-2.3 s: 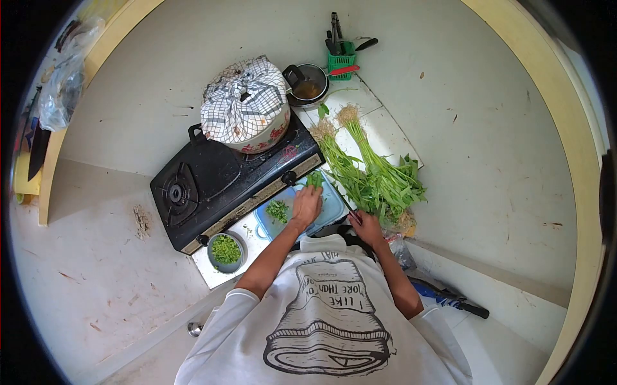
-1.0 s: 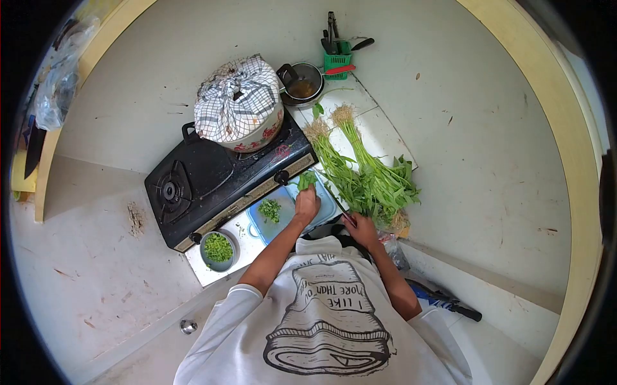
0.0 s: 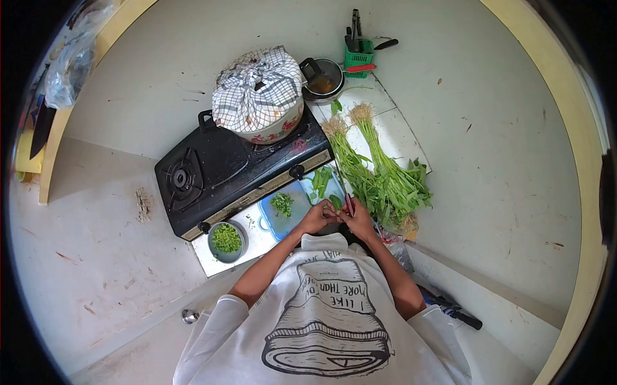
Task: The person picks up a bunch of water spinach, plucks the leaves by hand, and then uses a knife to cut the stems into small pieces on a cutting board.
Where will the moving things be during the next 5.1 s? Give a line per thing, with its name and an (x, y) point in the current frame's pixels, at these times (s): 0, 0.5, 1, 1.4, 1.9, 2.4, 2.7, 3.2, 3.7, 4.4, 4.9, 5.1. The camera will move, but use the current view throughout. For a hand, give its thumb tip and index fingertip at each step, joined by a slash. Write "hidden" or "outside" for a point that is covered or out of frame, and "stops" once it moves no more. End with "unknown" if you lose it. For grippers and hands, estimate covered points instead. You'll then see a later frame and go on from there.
red-handled kitchen knife: (346, 195) (357, 187) (351, 186) (352, 186) (349, 186) (345, 178) (336, 182) (314, 195) (295, 202) (271, 206) (274, 206) (280, 212)
water spinach stem: hidden hidden hidden (319, 194) (319, 192) (324, 196) (320, 201) (299, 207) (278, 216) (270, 234) (271, 225) (271, 221)
left hand: (337, 219)/(334, 212) (317, 195)/(323, 191) (319, 194)/(322, 189) (322, 197)/(318, 198) (316, 197)/(320, 197) (332, 211)/(333, 210) (327, 218)/(328, 215) (303, 213)/(303, 209) (266, 214)/(261, 208) (270, 233)/(273, 233) (270, 232)/(271, 230) (265, 228)/(265, 224)
right hand: (340, 212)/(345, 207) (347, 209)/(354, 205) (345, 208)/(351, 201) (345, 208)/(351, 201) (344, 206)/(348, 202) (336, 199)/(340, 199) (327, 204)/(333, 204) (311, 217)/(316, 215) (292, 220)/(295, 217) (276, 226)/(278, 222) (278, 221)/(284, 218) (287, 227)/(293, 223)

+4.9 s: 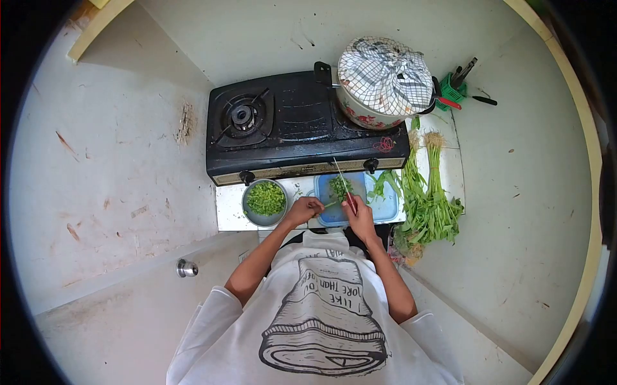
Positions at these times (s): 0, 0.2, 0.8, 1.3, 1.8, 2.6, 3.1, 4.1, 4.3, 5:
red-handled kitchen knife: (345, 188) (344, 195) (336, 209) (341, 207) (336, 207) (334, 209) (332, 212) (332, 205) stops
right hand: (345, 204)/(349, 203) (346, 213)/(351, 211) (342, 224)/(350, 221) (348, 226)/(355, 223) (343, 224)/(351, 220) stops

